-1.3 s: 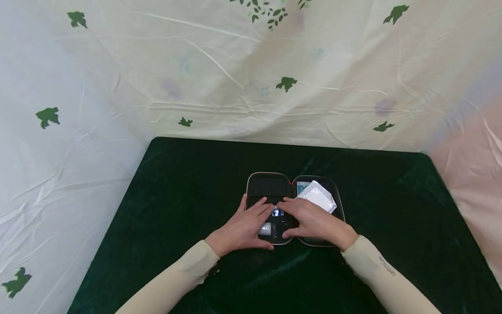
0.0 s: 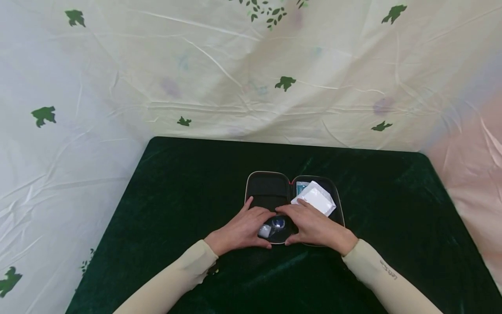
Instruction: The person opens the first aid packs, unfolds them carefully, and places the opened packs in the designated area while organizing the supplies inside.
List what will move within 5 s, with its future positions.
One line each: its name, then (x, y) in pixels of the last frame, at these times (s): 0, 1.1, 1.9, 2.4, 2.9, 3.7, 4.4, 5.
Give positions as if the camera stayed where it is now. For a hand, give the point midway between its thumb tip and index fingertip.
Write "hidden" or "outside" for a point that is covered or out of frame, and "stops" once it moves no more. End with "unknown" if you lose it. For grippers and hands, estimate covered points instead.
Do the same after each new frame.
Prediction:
white sealed gauze packet: (315, 199) (315, 199) (315, 199) (315, 199) (310, 198) (307, 201) (306, 202) (303, 204)
left hand: (275, 230) (273, 231) (273, 231) (271, 226) (259, 215) (253, 203) (257, 193) (256, 195)
right hand: (281, 226) (277, 227) (275, 226) (277, 222) (291, 211) (307, 207) (307, 208) (304, 213)

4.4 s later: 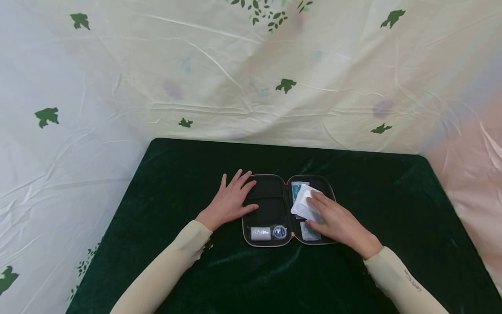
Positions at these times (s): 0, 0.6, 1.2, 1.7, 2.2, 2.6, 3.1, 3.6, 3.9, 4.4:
white sealed gauze packet: (307, 203) (304, 205) (299, 205) (297, 206) (292, 208) (281, 212) (269, 215) (266, 210) stops
right hand: (307, 210) (304, 214) (297, 214) (294, 215) (289, 220) (278, 223) (265, 227) (262, 223) (265, 226) (268, 224)

